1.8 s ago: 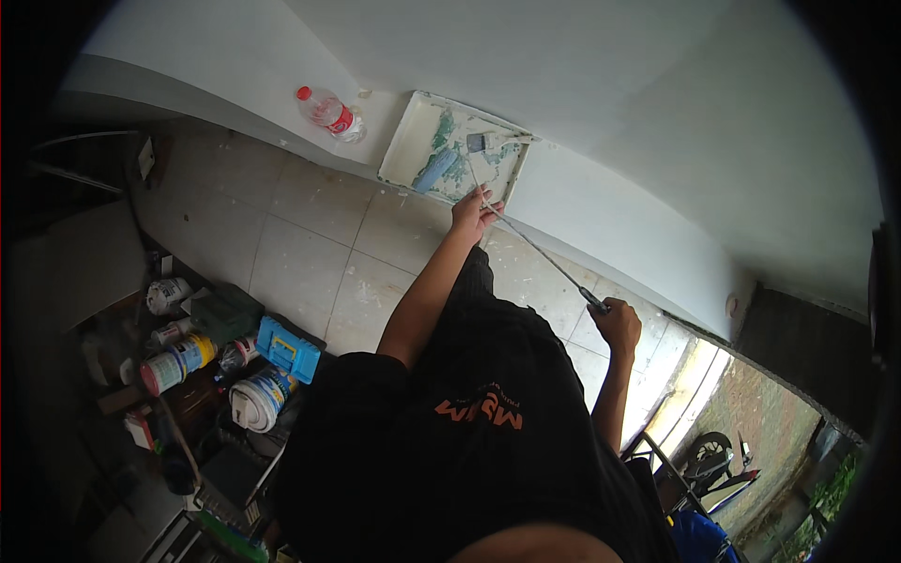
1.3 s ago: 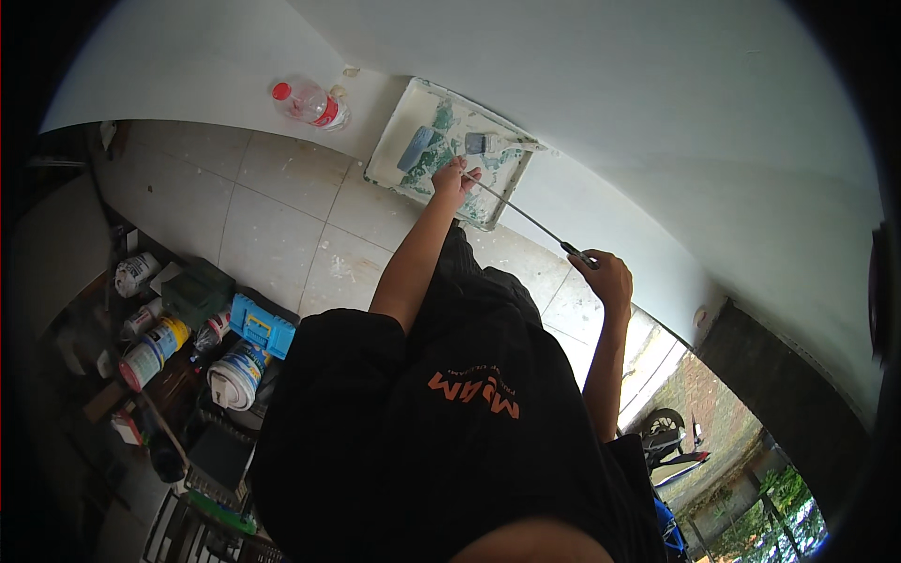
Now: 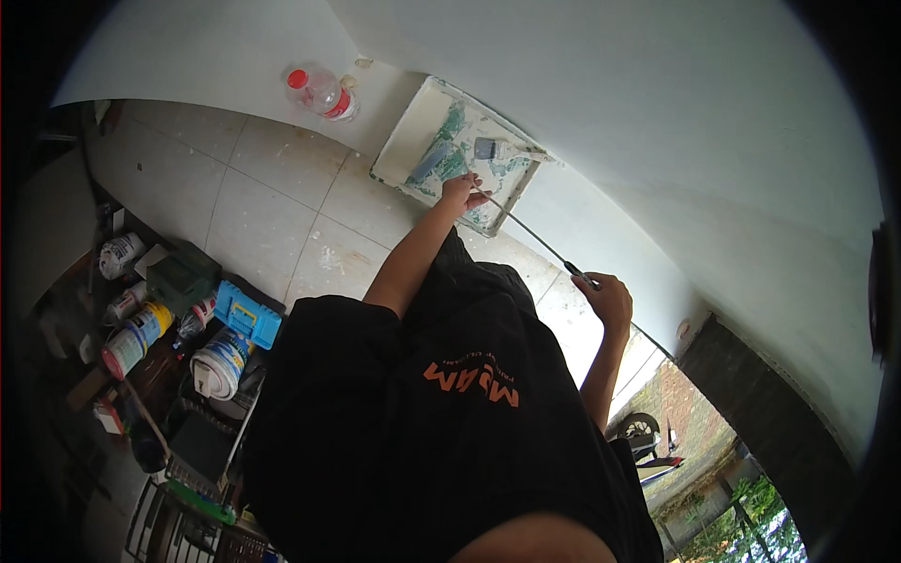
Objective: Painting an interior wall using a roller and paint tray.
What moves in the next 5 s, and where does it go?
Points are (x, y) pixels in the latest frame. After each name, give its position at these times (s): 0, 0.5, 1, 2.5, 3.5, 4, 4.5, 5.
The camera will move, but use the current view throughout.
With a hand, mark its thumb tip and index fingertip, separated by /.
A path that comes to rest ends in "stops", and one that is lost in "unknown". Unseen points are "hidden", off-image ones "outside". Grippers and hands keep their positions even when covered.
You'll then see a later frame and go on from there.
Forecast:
long-handled paint roller with blue sleeve: (510, 215) (504, 203) (507, 220) (505, 230) (534, 266) (584, 316) (598, 291) (620, 302)
left hand: (471, 172)/(476, 176) (460, 156)/(467, 160) (467, 173)/(471, 177) (471, 183)/(475, 188) (555, 217)/(553, 214) (621, 231)/(616, 232) (626, 200)/(617, 204) (637, 212)/(632, 220)
right hand: (575, 280)/(588, 279) (569, 264)/(579, 264) (568, 283)/(580, 282) (563, 299)/(575, 298) (504, 376)/(499, 364) (531, 425)/(544, 403) (559, 410)/(574, 388) (576, 434)/(588, 407)

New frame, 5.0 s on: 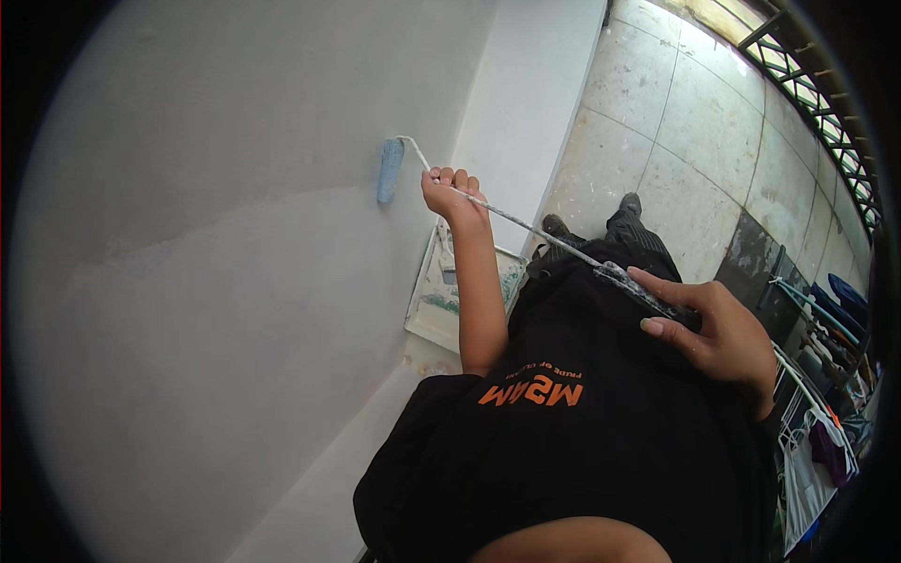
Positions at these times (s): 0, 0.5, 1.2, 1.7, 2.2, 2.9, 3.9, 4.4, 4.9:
long-handled paint roller with blue sleeve: (504, 214) (505, 215) (548, 190) (565, 200) (573, 199) (574, 200) (566, 199) (558, 197) (558, 195)
left hand: (428, 170)/(436, 176) (430, 173)/(432, 177) (449, 162)/(444, 163) (400, 132)/(407, 133) (403, 131)/(408, 131) (392, 133)/(398, 126) (457, 113)/(459, 115) (415, 145)/(417, 144) (400, 142)/(406, 138)
right hand: (650, 324)/(634, 270) (656, 329)/(638, 276) (631, 268)/(624, 236) (624, 272)/(619, 238) (621, 275)/(619, 247) (621, 278)/(620, 246) (620, 280)/(620, 248) (623, 276)/(625, 243) (624, 275)/(626, 242)

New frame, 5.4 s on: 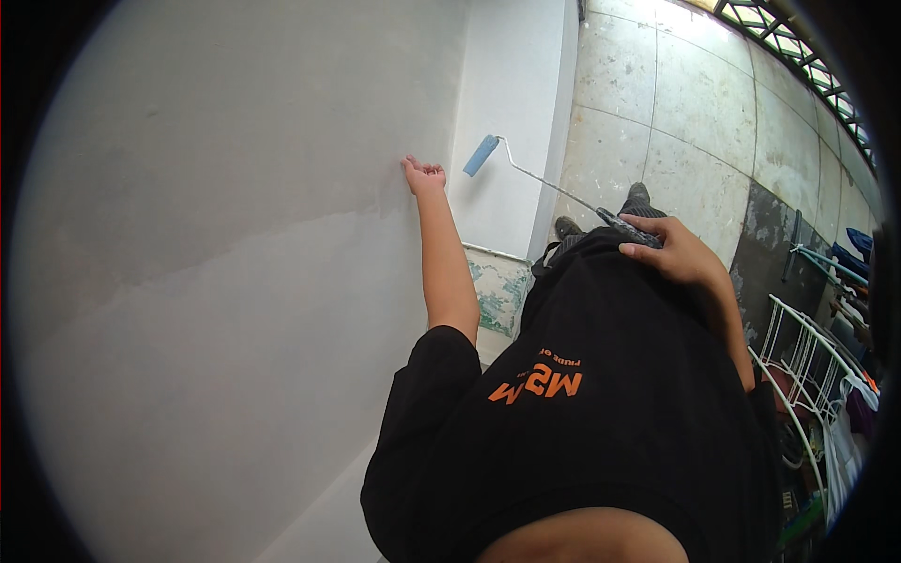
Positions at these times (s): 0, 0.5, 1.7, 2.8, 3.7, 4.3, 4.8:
long-handled paint roller with blue sleeve: (549, 184) (549, 185) (553, 195) (519, 200) (500, 229) (508, 225) (498, 220)
left hand: (398, 160)/(408, 154) (398, 161)/(406, 157) (559, 196)/(560, 200) (481, 197)/(495, 180) (471, 200)/(477, 205) (466, 206)/(483, 206) (436, 207)/(458, 206)
right hand: (627, 252)/(624, 224) (626, 252)/(624, 223) (636, 235)/(627, 202) (625, 239)/(602, 205) (553, 291)/(543, 244) (591, 265)/(581, 236) (617, 253)/(595, 231)

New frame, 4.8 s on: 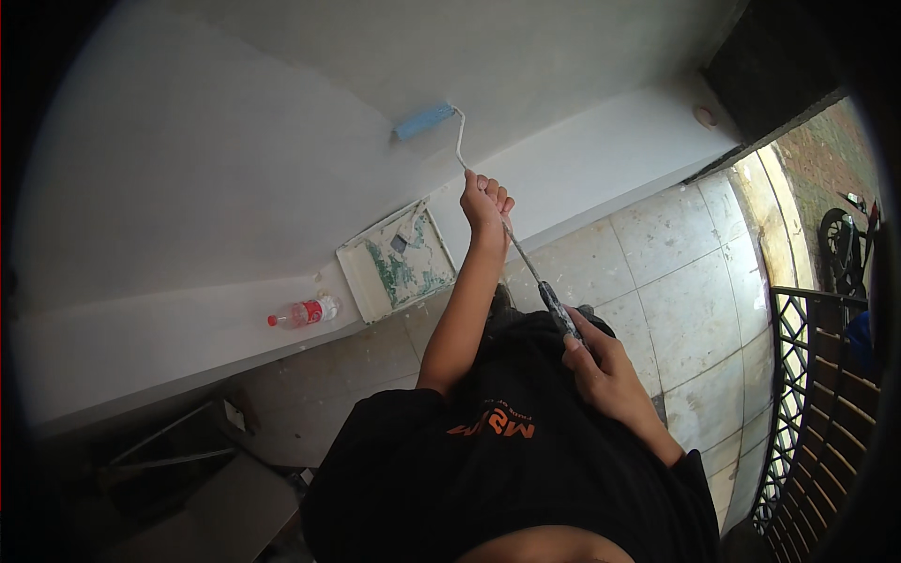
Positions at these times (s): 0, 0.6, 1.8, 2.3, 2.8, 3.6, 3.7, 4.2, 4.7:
long-handled paint roller with blue sleeve: (507, 229) (488, 232) (493, 244) (499, 247) (478, 233) (493, 246) (487, 240) (473, 242) (481, 238)
right hand: (571, 343)/(566, 312) (519, 339)/(532, 293) (532, 360)/(541, 315) (556, 343)/(544, 318) (516, 300)/(519, 279) (537, 329)/(536, 303) (526, 323)/(529, 297) (494, 313)/(503, 284) (503, 299)/(508, 272)

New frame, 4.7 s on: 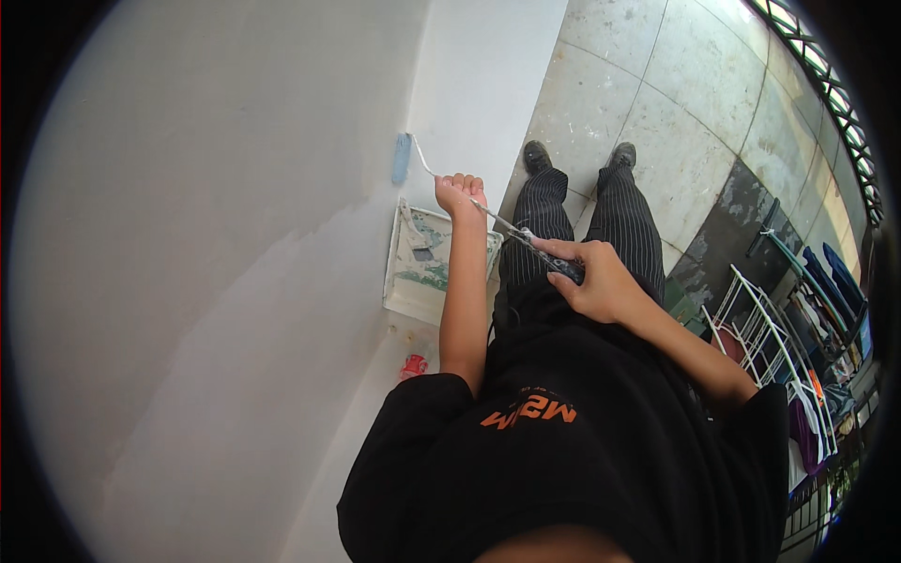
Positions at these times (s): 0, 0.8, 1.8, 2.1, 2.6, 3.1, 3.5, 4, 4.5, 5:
long-handled paint roller with blue sleeve: (484, 210) (490, 188) (488, 184) (489, 192) (488, 199) (490, 198) (490, 197) (488, 203) stops
left hand: (438, 172)/(447, 183) (436, 156)/(445, 169) (452, 145)/(440, 166) (452, 149)/(441, 170) (445, 157)/(442, 182) (439, 157)/(440, 182) (438, 157)/(439, 182) (448, 161)/(446, 188) (450, 157)/(450, 181) (445, 162)/(442, 185)
right hand: (563, 277)/(544, 241) (559, 243)/(572, 242) (560, 222)/(574, 224) (559, 236)/(569, 232) (572, 248)/(585, 246) (582, 255)/(594, 248) (585, 258)/(598, 244) (607, 272)/(598, 253) (605, 291)/(600, 257) (592, 292)/(584, 255)

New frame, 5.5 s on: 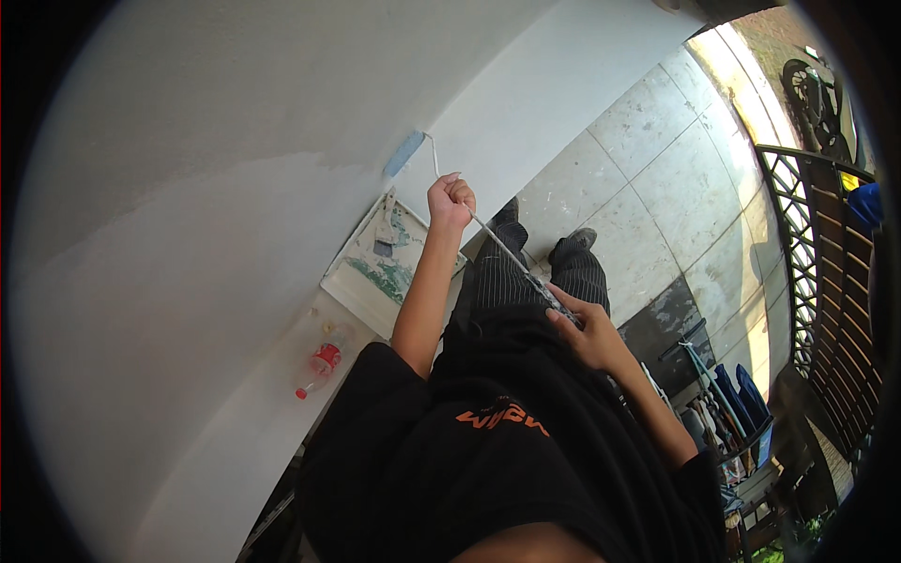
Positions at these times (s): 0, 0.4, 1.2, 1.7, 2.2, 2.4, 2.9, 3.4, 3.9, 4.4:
long-handled paint roller with blue sleeve: (481, 225) (479, 219) (501, 218) (529, 270) (493, 230) (491, 225) (483, 228) (521, 257) (518, 268) (515, 253)
left hand: (454, 172)/(441, 188) (452, 172)/(441, 188) (455, 151)/(444, 169) (416, 180)/(453, 207) (423, 160)/(440, 174) (435, 161)/(441, 173) (427, 157)/(429, 169) (413, 150)/(414, 167) (415, 155)/(430, 167) (421, 147)/(427, 159)
right hand: (543, 308)/(542, 280) (542, 317)/(544, 288) (575, 316)/(571, 278) (632, 367)/(618, 333) (584, 329)/(570, 299) (564, 316)/(557, 286) (567, 336)/(558, 296) (626, 379)/(610, 336) (617, 395)/(611, 345) (618, 381)/(608, 331)

